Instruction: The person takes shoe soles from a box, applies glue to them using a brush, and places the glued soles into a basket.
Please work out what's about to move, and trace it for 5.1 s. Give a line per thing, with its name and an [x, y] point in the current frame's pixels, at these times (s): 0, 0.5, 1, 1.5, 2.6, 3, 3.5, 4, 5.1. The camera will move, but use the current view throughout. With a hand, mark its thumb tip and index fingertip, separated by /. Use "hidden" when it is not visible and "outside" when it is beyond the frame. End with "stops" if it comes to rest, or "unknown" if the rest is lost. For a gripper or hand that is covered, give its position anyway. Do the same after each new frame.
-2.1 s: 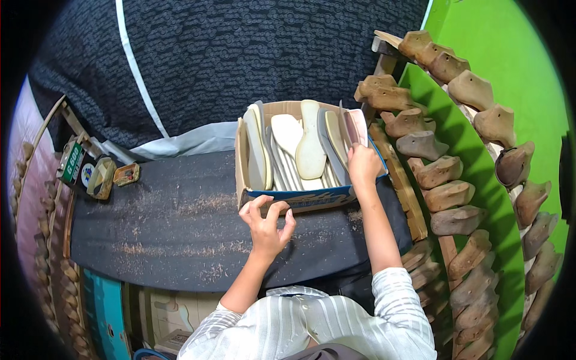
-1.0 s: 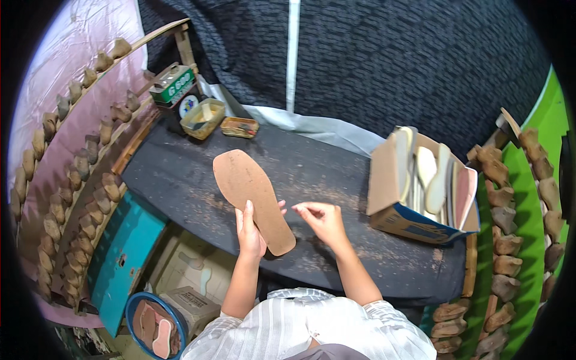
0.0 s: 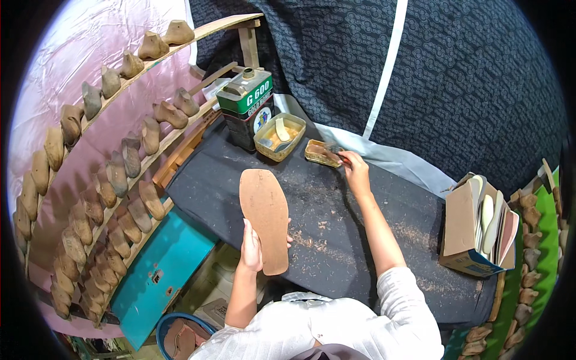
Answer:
brown shoe sole: [266, 220] [305, 213] [359, 216] [375, 228] [374, 226] [372, 226] [364, 220] [356, 216] [289, 193]
glue brush with red handle: [338, 154] [352, 176] [400, 230] [417, 251] [418, 254] [412, 257] [407, 258] [405, 265] [355, 270]
left hand: [242, 217]/[277, 211] [282, 209]/[319, 214] [336, 209]/[365, 217] [356, 221]/[382, 220] [354, 219]/[382, 214] [354, 219]/[384, 216] [341, 216]/[376, 206] [332, 217]/[366, 199] [258, 196]/[295, 170]
right hand: [342, 161]/[341, 153] [357, 193]/[359, 180] [388, 248]/[398, 235] [404, 266]/[412, 256] [405, 269]/[413, 259] [401, 273]/[407, 265] [397, 275]/[404, 266] [397, 279]/[401, 272] [357, 279]/[356, 271]

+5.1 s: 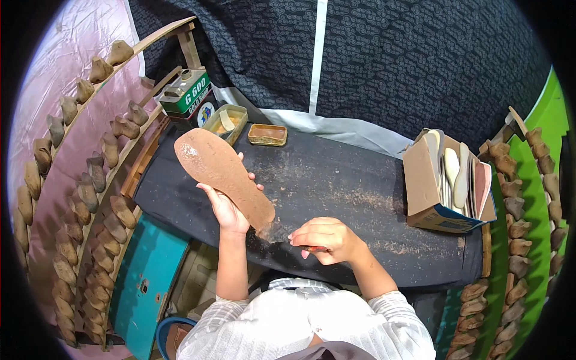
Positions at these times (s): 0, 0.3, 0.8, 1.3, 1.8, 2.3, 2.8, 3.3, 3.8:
brown shoe sole: [224, 176] [207, 177] [194, 179] [188, 172] [186, 158] [197, 154] [205, 152] [211, 156] [210, 160]
glue brush with red handle: [291, 238] [285, 192] [274, 134] [272, 133] [213, 192] [228, 204] [245, 213] [248, 206] [253, 215]
left hand: [196, 184]/[227, 154] [182, 183]/[209, 157] [172, 183]/[201, 164] [168, 172]/[193, 155] [169, 163]/[193, 142] [176, 157]/[203, 135] [185, 154]/[209, 133] [192, 156]/[223, 138] [191, 158]/[222, 142]
right hand: [304, 249]/[296, 241] [306, 201]/[295, 193] [279, 136]/[275, 130] [280, 136]/[272, 127] [223, 213]/[217, 201] [237, 227]/[233, 215] [255, 232]/[251, 220] [257, 229]/[253, 216] [265, 233]/[260, 221]

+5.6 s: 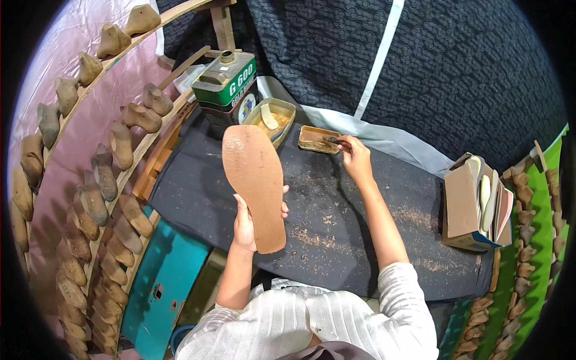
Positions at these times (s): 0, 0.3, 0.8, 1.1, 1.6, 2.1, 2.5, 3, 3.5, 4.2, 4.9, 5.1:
brown shoe sole: [257, 187] [250, 190] [279, 193] [278, 198] [288, 204] [290, 203] [287, 203] [287, 199] [285, 197] [272, 193] stops
glue brush with red handle: [337, 141] [338, 142] [322, 171] [343, 207] [343, 203] [352, 190] [369, 198] [350, 198] [328, 199] [312, 233] [312, 244] [322, 218]
left hand: [230, 191]/[270, 177] [227, 196]/[266, 183] [253, 199]/[294, 194] [252, 205]/[294, 199] [261, 212]/[304, 204] [261, 211]/[306, 203] [258, 209]/[303, 203] [259, 204]/[303, 199] [259, 200]/[299, 192] [248, 193]/[286, 184] [248, 191]/[282, 177] [244, 193]/[283, 179]
right hand: [346, 147]/[342, 138] [347, 149]/[343, 139] [327, 198]/[331, 183] [346, 230]/[350, 214] [346, 234]/[351, 220] [353, 219]/[358, 208] [371, 228]/[378, 214] [353, 225]/[359, 214] [335, 227]/[339, 216] [320, 248]/[318, 238] [321, 254]/[319, 245] [327, 240]/[327, 231]

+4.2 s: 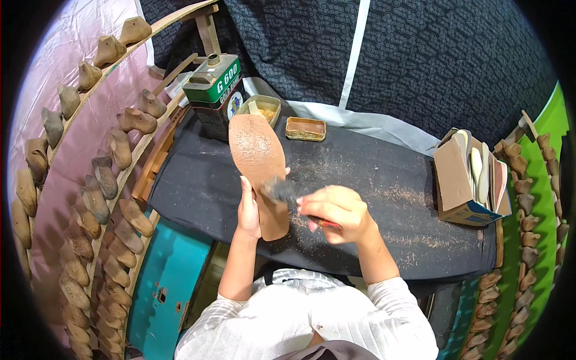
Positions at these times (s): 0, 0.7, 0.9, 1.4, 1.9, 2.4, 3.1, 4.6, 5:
brown shoe sole: [262, 175] [259, 173] [261, 174] [246, 173] [250, 173] [257, 173] [261, 175] [241, 174] [237, 178]
glue brush with red handle: [300, 202] [301, 216] [307, 187] [301, 219] [292, 225] [285, 196] [280, 194] [324, 128] [317, 130]
left hand: [240, 176]/[275, 165] [239, 175]/[271, 161] [237, 177]/[272, 163] [223, 175]/[254, 157] [232, 174]/[265, 161] [236, 173]/[268, 160] [240, 177]/[275, 166] [220, 178]/[252, 163] [216, 185]/[249, 171]
right hand: [309, 218]/[305, 205] [312, 226]/[307, 214] [315, 209]/[313, 198] [312, 230]/[309, 219] [303, 240]/[298, 229] [296, 220]/[292, 207] [293, 219]/[287, 207] [333, 134]/[332, 127] [321, 136]/[321, 129]

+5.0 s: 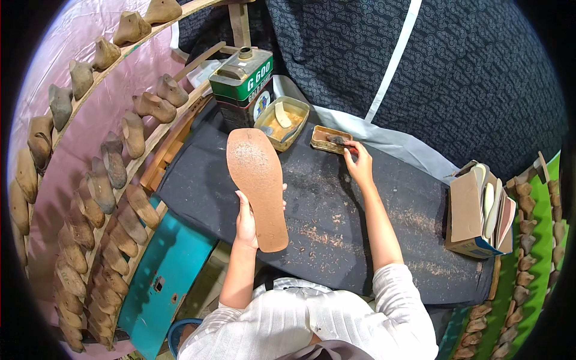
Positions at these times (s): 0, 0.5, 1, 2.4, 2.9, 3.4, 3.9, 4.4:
brown shoe sole: [260, 188] [276, 197] [281, 248] [201, 359] [207, 338] [210, 335] [209, 341] [209, 341]
left hand: [236, 190]/[271, 180] [249, 201]/[278, 191] [276, 267]/[250, 244] outside [219, 346]/[196, 346] [217, 346]/[198, 346] outside outside
right hand: [346, 150]/[347, 143] [307, 188]/[304, 173] [296, 243]/[289, 227] outside/[207, 356] [214, 336]/[210, 328] [214, 334]/[212, 327] outside outside

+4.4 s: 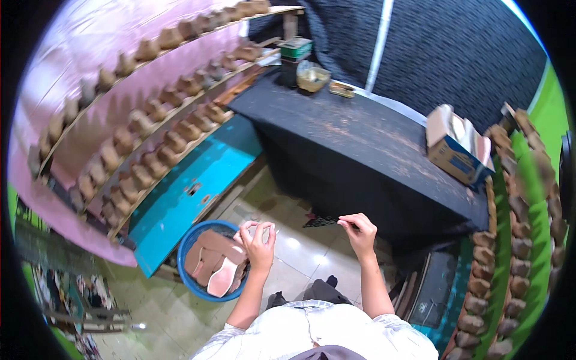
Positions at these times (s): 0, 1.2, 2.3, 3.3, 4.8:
glue brush with red handle: [344, 89] [344, 89] [344, 89] [344, 89] [343, 73]
cream sole with red-printed underside: [466, 139] [466, 139] [466, 128] [388, 122] [331, 99]
left hand: [272, 229]/[269, 228] [440, 144]/[440, 141] [446, 143]/[445, 135] [393, 128]/[371, 110] [313, 91]/[333, 94]
right hand: [338, 222]/[341, 219] [473, 153]/[475, 153] [469, 133]/[468, 130] [396, 136]/[402, 130] [348, 82]/[350, 75]

